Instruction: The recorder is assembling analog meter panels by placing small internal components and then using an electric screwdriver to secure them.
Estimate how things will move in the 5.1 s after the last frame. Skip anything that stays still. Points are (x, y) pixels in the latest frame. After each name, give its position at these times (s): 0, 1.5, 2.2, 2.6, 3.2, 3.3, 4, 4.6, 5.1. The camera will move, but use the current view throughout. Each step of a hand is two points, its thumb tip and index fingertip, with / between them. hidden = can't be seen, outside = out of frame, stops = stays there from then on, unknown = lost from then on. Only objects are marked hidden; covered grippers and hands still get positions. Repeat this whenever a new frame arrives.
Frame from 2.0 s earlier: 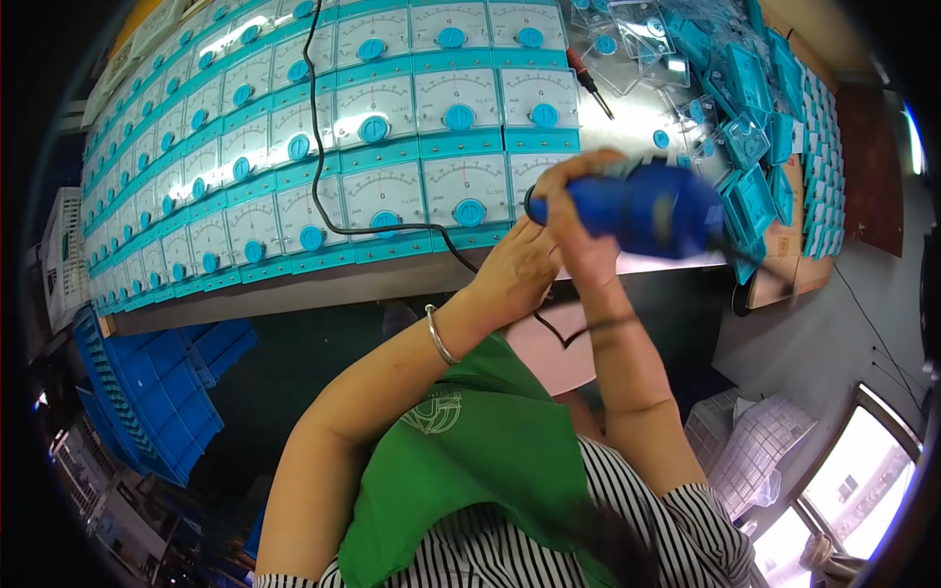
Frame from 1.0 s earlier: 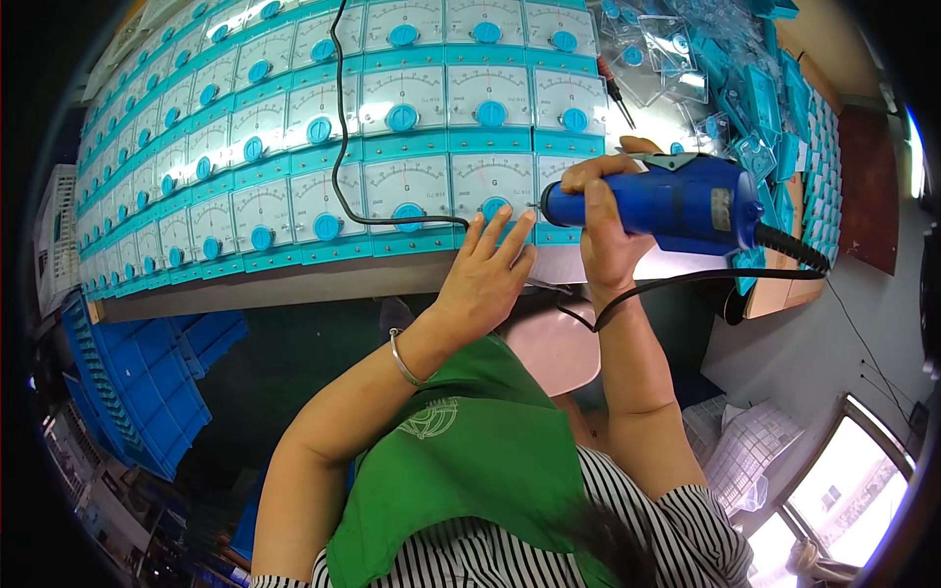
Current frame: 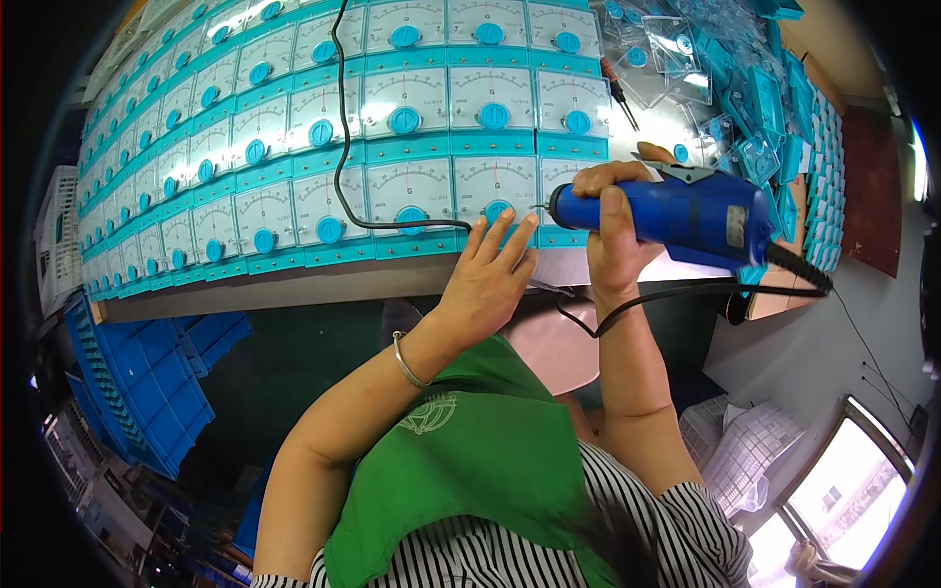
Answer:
blue corded electric screwdriver: (673, 215) (594, 199) (597, 189) (603, 204) (570, 196) (567, 197) (508, 180) (465, 178) (452, 162)
left hand: (515, 275)/(527, 255) (523, 275)/(542, 243) (439, 276)/(454, 234) (412, 294)/(419, 256) (435, 275)/(446, 236) (435, 275)/(447, 234) (439, 276)/(448, 245) (447, 284)/(456, 249) (442, 286)/(453, 250)
right hand: (596, 186)/(616, 158) (499, 194)/(509, 154) (523, 183)/(538, 143) (507, 190)/(553, 132) (473, 184)/(517, 131) (474, 183)/(517, 128) (396, 191)/(433, 128) (367, 195)/(399, 127) (363, 194)/(384, 131)

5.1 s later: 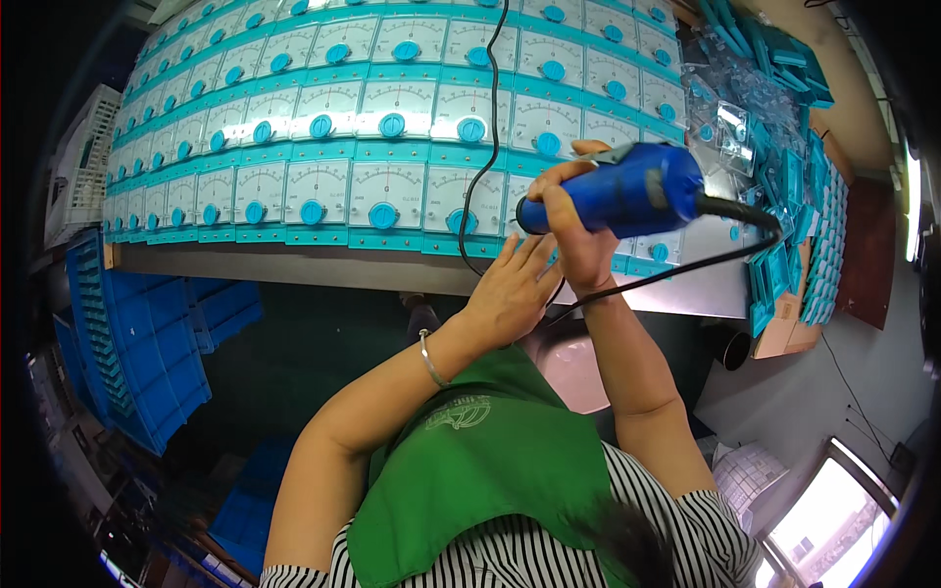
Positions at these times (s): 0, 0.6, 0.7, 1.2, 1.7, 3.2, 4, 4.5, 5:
blue corded electric screwdriver: (620, 194) (609, 203) (613, 206) (609, 206) (616, 215) (502, 258) (510, 172) (446, 158) (411, 156)
left hand: (544, 294)/(562, 264) (482, 279)/(495, 247) (482, 279)/(494, 247) (481, 282)/(495, 250) (480, 278)/(496, 253) (492, 292)/(504, 256) (405, 271)/(416, 230) stops
right hand: (536, 198)/(564, 151) (525, 195)/(565, 146) (529, 195)/(568, 148) (526, 198)/(567, 145) (534, 199)/(578, 147) (425, 207)/(442, 171) (424, 185)/(446, 136) (362, 175)/(392, 117) (333, 182)/(360, 121)

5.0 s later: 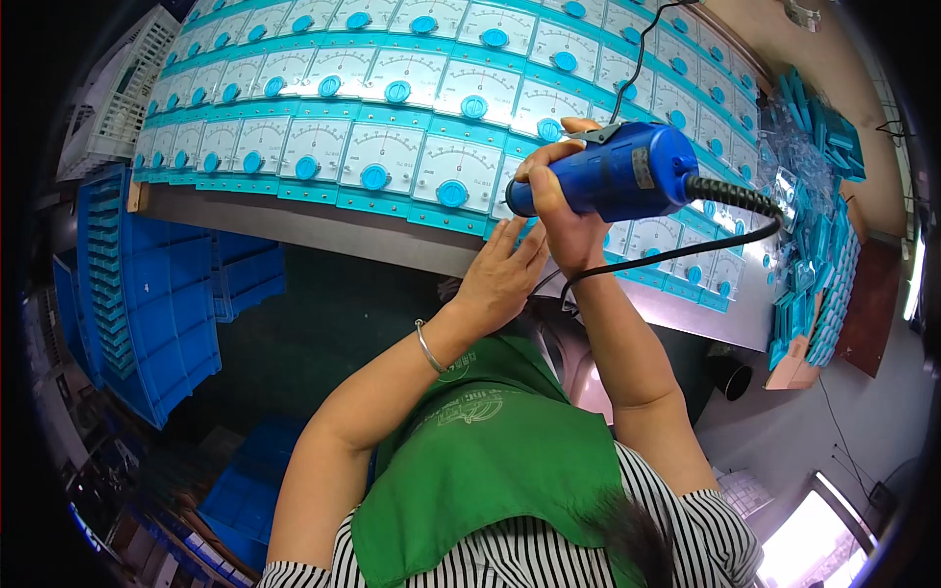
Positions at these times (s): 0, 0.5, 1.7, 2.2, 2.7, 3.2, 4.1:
blue corded electric screwdriver: (613, 176) (604, 167) (568, 140) (505, 121) (511, 121) (508, 138) (482, 145)
left hand: (528, 269)/(547, 236) (524, 271)/(542, 239) (462, 244)/(479, 206) (467, 245)/(478, 212) (454, 250)/(474, 217) (381, 233)/(402, 191) (385, 230)/(404, 192)
right hand: (523, 174)/(560, 122) (514, 173)/(545, 124) (464, 140)/(500, 95) (413, 142)/(445, 88) (412, 143)/(436, 90) (416, 142)/(454, 89) (404, 143)/(441, 105)

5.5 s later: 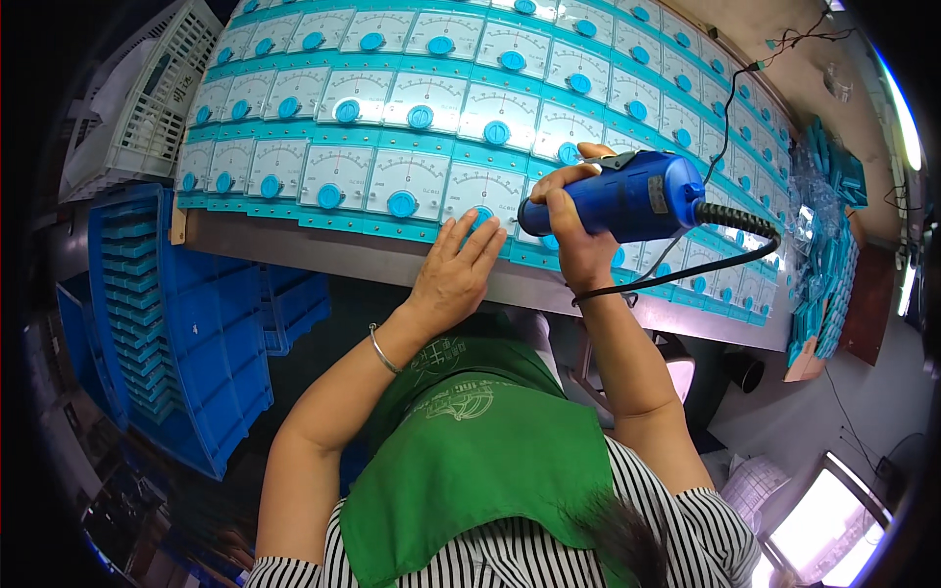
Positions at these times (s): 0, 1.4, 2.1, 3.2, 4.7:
blue corded electric screwdriver: (620, 200) (620, 200) (613, 221) (529, 142) (452, 141)
left hand: (477, 266)/(500, 233) (479, 264)/(503, 232) (480, 265)/(503, 232) (484, 265)/(501, 237) (415, 254)/(430, 218)
right hand: (540, 194)/(579, 148) (532, 192)/(564, 145) (537, 199)/(547, 174) (452, 166)/(482, 122) (369, 162)/(401, 101)

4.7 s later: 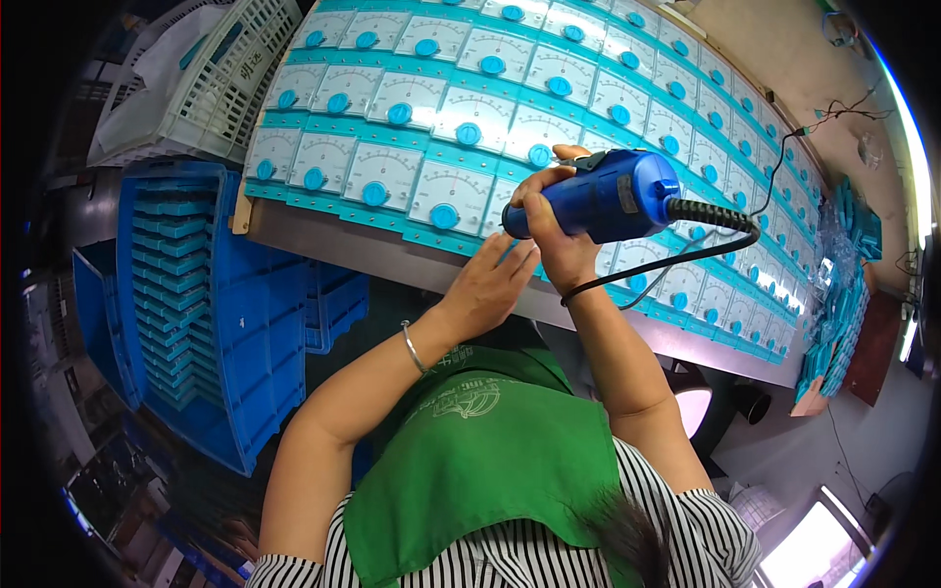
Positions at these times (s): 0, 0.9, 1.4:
blue corded electric screwdriver: (600, 200) (560, 259) (575, 198)
left hand: (513, 281)/(534, 250) (519, 280)/(533, 255) (449, 263)/(470, 234)
right hand: (517, 200)/(554, 149) (492, 214)/(508, 189) (491, 189)/(532, 145)

